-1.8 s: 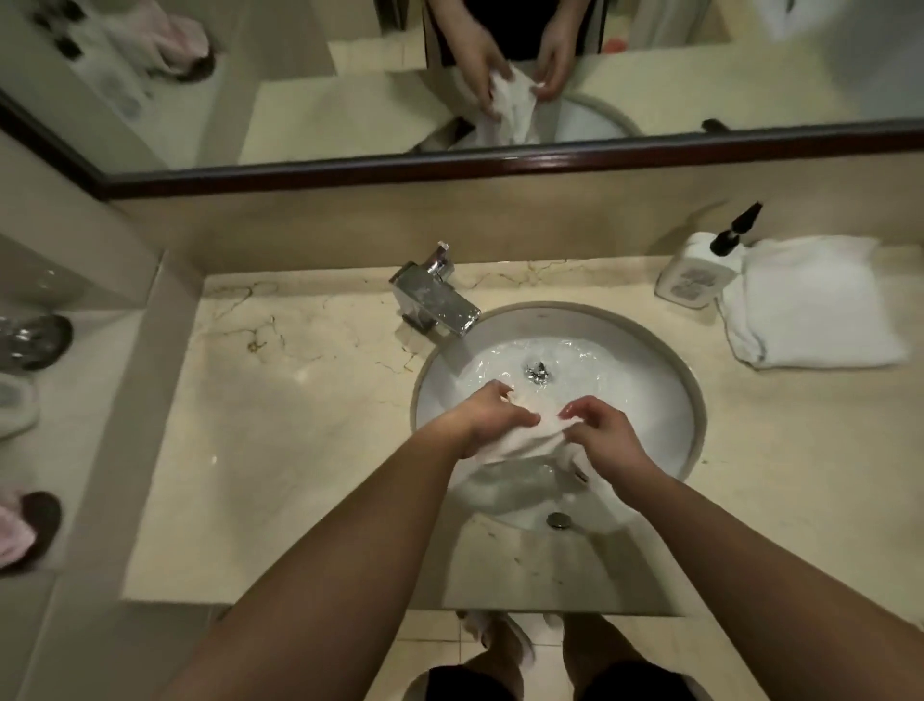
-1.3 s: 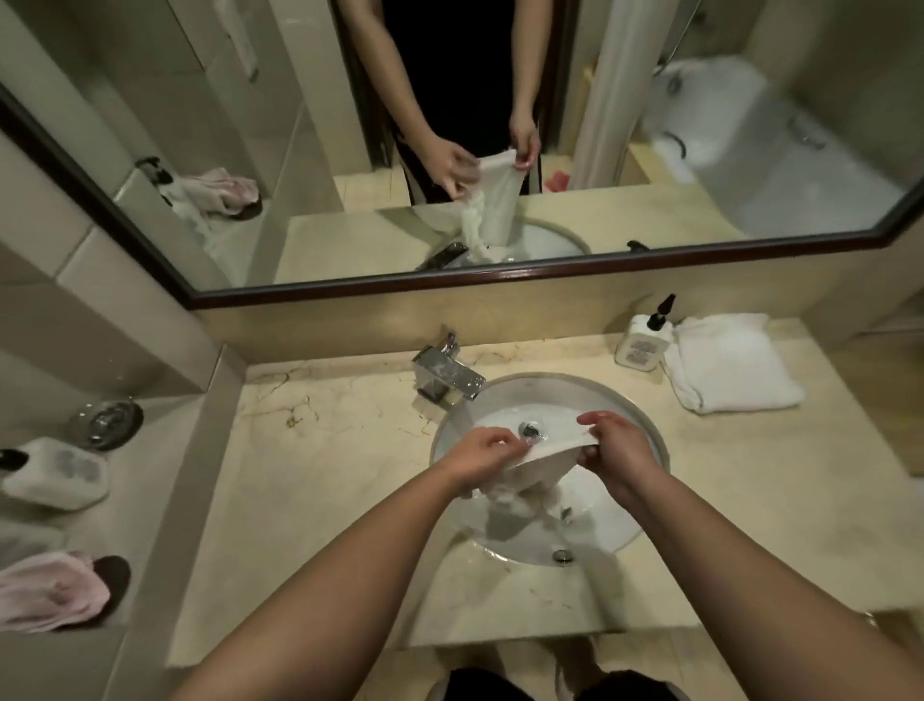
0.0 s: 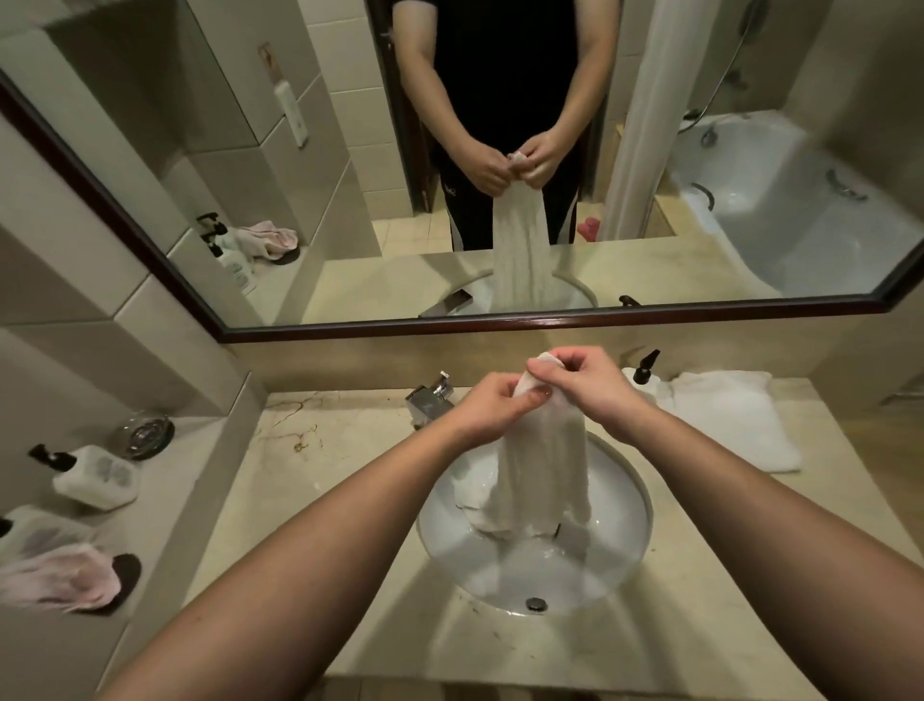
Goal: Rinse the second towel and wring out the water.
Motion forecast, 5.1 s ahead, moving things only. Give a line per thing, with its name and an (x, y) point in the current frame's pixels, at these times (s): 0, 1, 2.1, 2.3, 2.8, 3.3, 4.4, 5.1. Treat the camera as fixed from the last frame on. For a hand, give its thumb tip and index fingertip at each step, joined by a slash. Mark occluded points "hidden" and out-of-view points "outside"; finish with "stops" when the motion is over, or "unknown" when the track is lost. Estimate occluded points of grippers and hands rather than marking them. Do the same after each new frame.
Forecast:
wet white towel: (539, 463) (510, 450) (508, 439) (508, 410) (501, 421) (552, 428) (562, 460) (554, 428)
left hand: (546, 388)/(545, 406) (420, 331)/(423, 367) (522, 373)/(528, 368) (512, 317)/(514, 313) (456, 341)/(467, 334) (573, 447)/(559, 441) (574, 446)/(578, 430) (555, 450)/(545, 437)
right hand: (529, 361)/(534, 381) (571, 450)/(583, 462) (551, 349)/(509, 372) (551, 376)/(513, 387) (514, 443)/(519, 445) (561, 375)/(538, 388) (581, 444)/(563, 427) (556, 417)/(543, 412)

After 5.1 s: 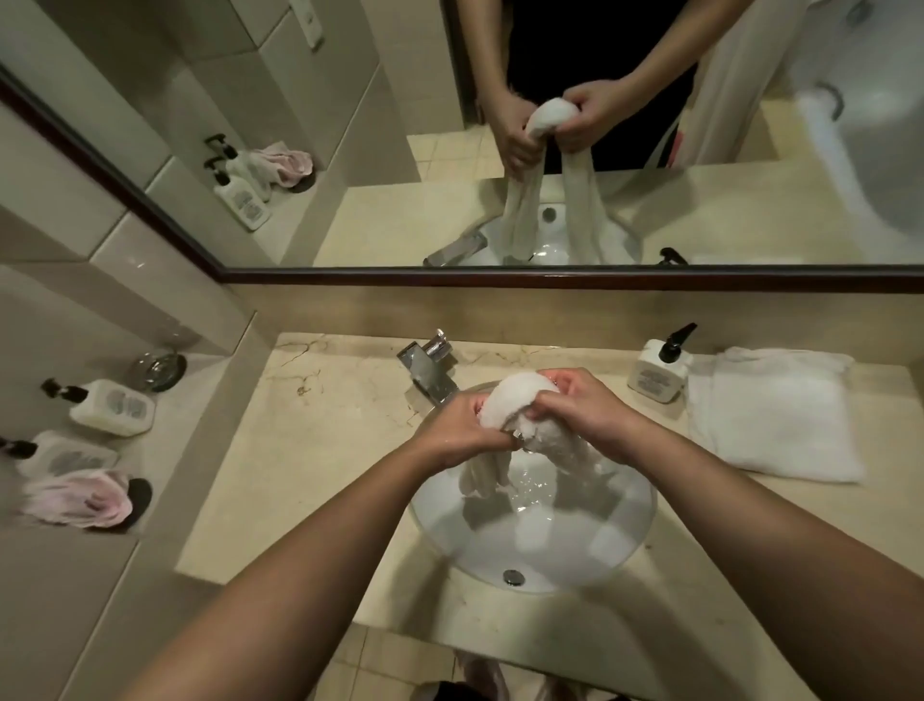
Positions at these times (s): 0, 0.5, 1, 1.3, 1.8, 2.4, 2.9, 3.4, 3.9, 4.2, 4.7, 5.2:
wet white towel: (525, 422) (515, 427) (496, 426) (493, 443) (485, 426) (508, 418) (508, 434) (504, 438) (510, 428) (517, 441) (515, 450) (531, 438)
left hand: (524, 448)/(520, 428) (495, 378)/(547, 366) (474, 352)/(492, 357) (487, 393)/(474, 395) (482, 385)/(480, 394) (493, 331)/(532, 350) (519, 375)/(503, 382) (511, 379)/(506, 395) (515, 329)/(535, 329) (524, 368)/(532, 356) (509, 414)/(504, 411) (524, 372)/(539, 366)
right hand: (525, 414)/(513, 404) (527, 315)/(515, 371) (474, 363)/(457, 426) (461, 464)/(470, 447) (482, 450)/(489, 430) (497, 403)/(486, 407) (477, 445)/(486, 436) (493, 456)/(509, 444) (503, 412)/(491, 421) (489, 434)/(493, 437) (510, 461)/(523, 450) (517, 438)/(523, 435)

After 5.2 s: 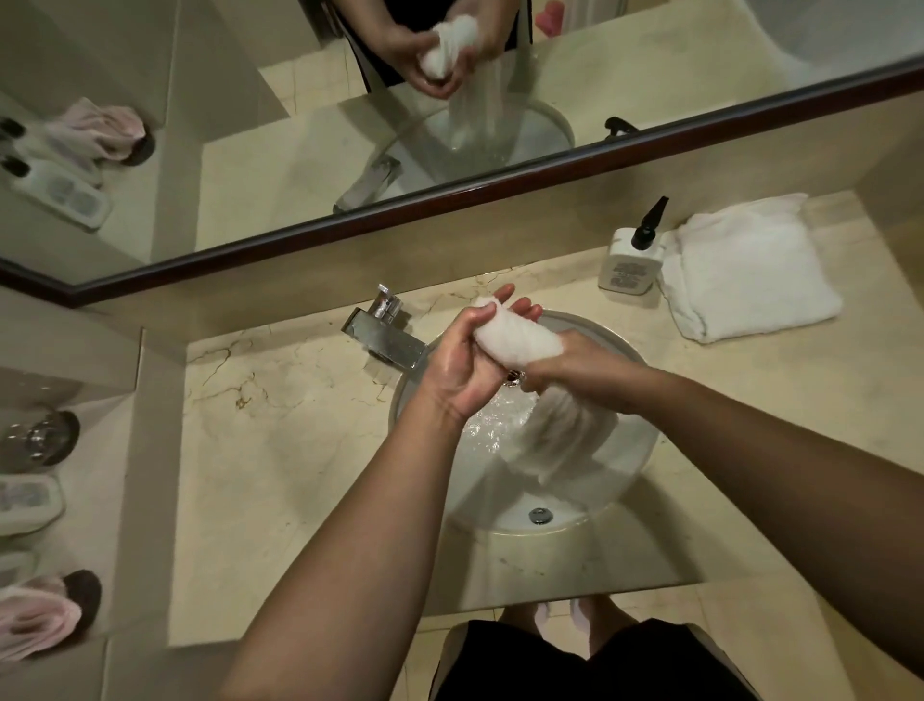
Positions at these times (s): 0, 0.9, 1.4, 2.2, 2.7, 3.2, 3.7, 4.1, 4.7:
wet white towel: (537, 379) (526, 368) (523, 367) (545, 349) (564, 332) (535, 362) (517, 395) (537, 376) (541, 362)
left hand: (511, 305)/(520, 293) (516, 323)/(518, 309) (490, 299)/(522, 317) (511, 268)/(513, 284) (504, 268)/(514, 254) (512, 287)/(510, 300) (509, 364)/(505, 366) (498, 331)/(514, 321) (506, 254)/(518, 246)
right hand: (521, 383)/(524, 378) (511, 384)/(528, 383) (521, 389)/(529, 377) (531, 302)/(514, 389) (576, 344)/(535, 378) (533, 408)/(535, 403) (537, 429)/(535, 396) (534, 412)/(534, 399) (539, 391)/(513, 398)

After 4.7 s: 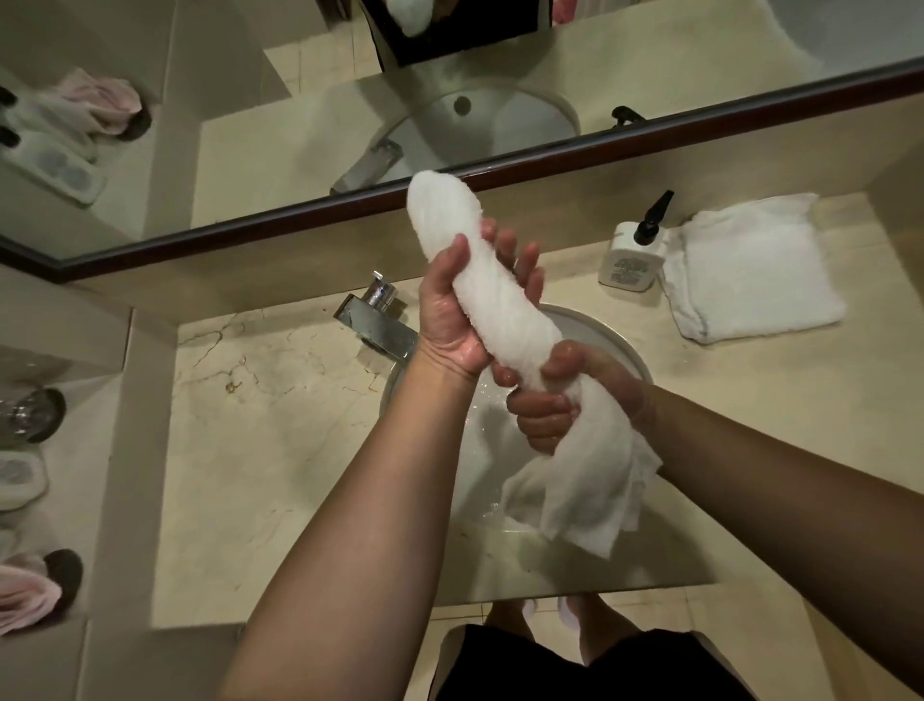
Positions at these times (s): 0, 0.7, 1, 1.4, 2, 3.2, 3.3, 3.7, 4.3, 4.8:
wet white towel: (531, 354) (519, 390) (515, 391) (533, 358) (556, 359) (482, 358) (479, 351) (494, 359) (501, 371) (537, 372)
left hand: (499, 240)/(512, 233) (506, 333)/(498, 345) (499, 332)/(498, 351) (566, 328)/(586, 331) (560, 316)/(567, 302) (433, 287)/(509, 269) (445, 260)/(498, 263) (517, 311)/(502, 320) (516, 347)/(510, 354) (525, 336)/(518, 342)
right hand: (528, 384)/(501, 391) (526, 420)/(532, 402) (531, 413)/(539, 378) (541, 340)/(526, 341) (580, 314)/(527, 384) (500, 398)/(464, 408) (491, 386)/(448, 408) (488, 430)/(497, 418) (539, 409)/(547, 378) (629, 332)/(617, 344)

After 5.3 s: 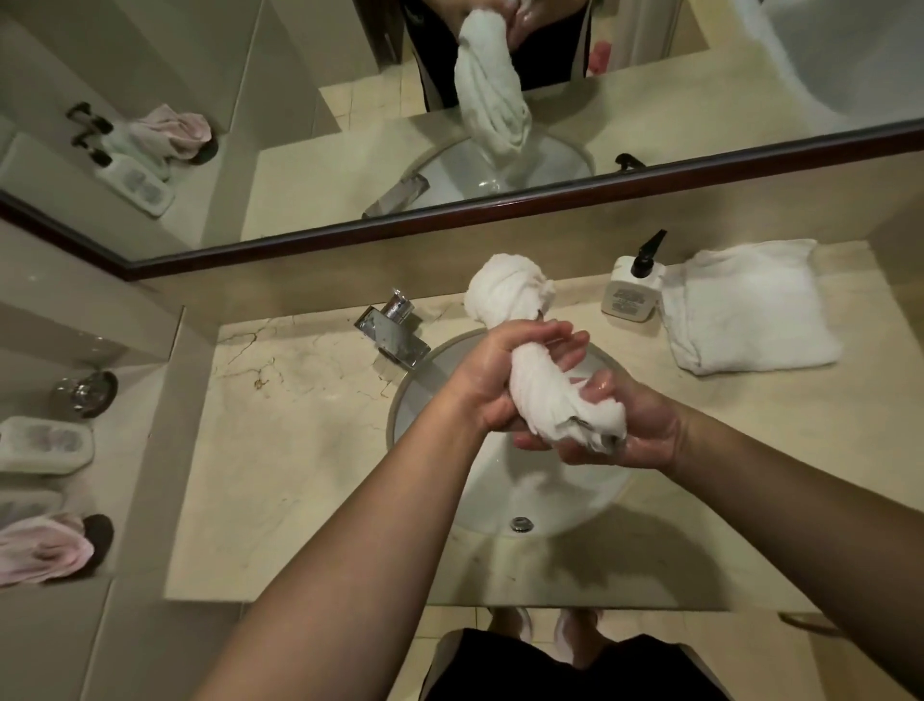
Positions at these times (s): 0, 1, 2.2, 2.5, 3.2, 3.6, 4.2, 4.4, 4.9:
wet white towel: (534, 361) (531, 363) (502, 344) (477, 360) (502, 360) (523, 364) (501, 376) (520, 412) (526, 419)
left hand: (564, 335)/(571, 340) (539, 328)/(548, 334) (537, 337)/(524, 342) (518, 348)/(511, 351) (480, 283)/(527, 303) (569, 329)/(550, 337) (538, 382)/(531, 383) (540, 361)/(543, 381) (506, 365)/(510, 390)
right hand: (568, 400)/(503, 400) (537, 429)/(548, 402) (517, 440)/(526, 437) (501, 430)/(515, 408) unknown

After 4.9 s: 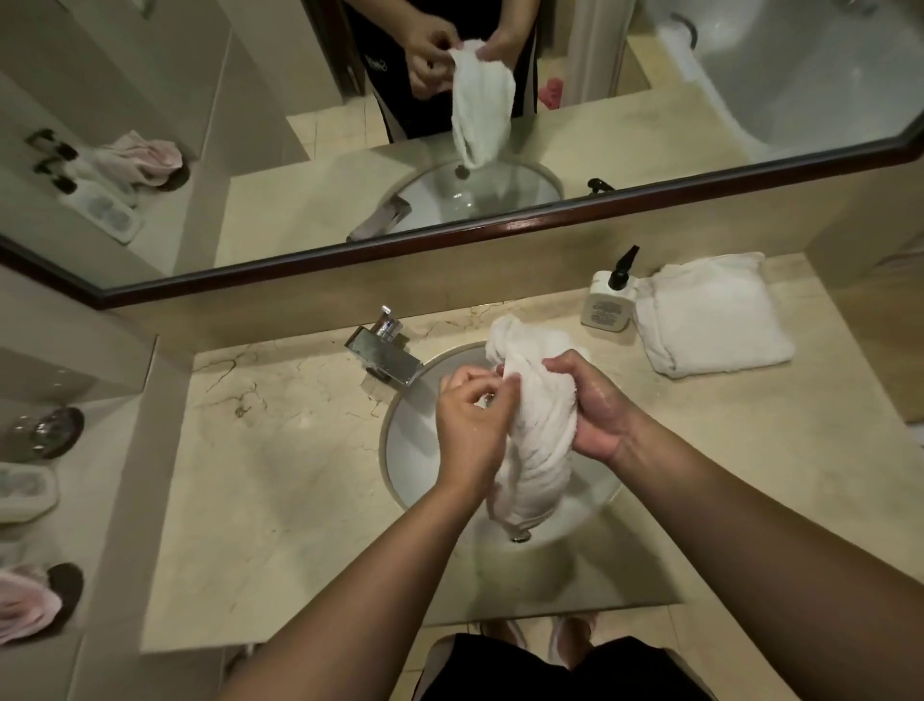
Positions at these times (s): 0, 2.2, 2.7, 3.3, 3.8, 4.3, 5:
wet white towel: (534, 422) (505, 402) (555, 415) (548, 393) (532, 397) (536, 403) (660, 400)
left hand: (512, 372)/(519, 395) (483, 347)/(487, 360) (501, 275)/(575, 262) (529, 335)/(528, 321) (504, 367)/(502, 367) (538, 351)/(535, 354) (624, 297)/(630, 320)
right hand: (535, 364)/(495, 372) (492, 420)/(505, 409) (521, 357)/(501, 382) (528, 411)/(535, 401) (534, 408)/(543, 389) (522, 390)/(530, 370) (723, 299)/(641, 312)

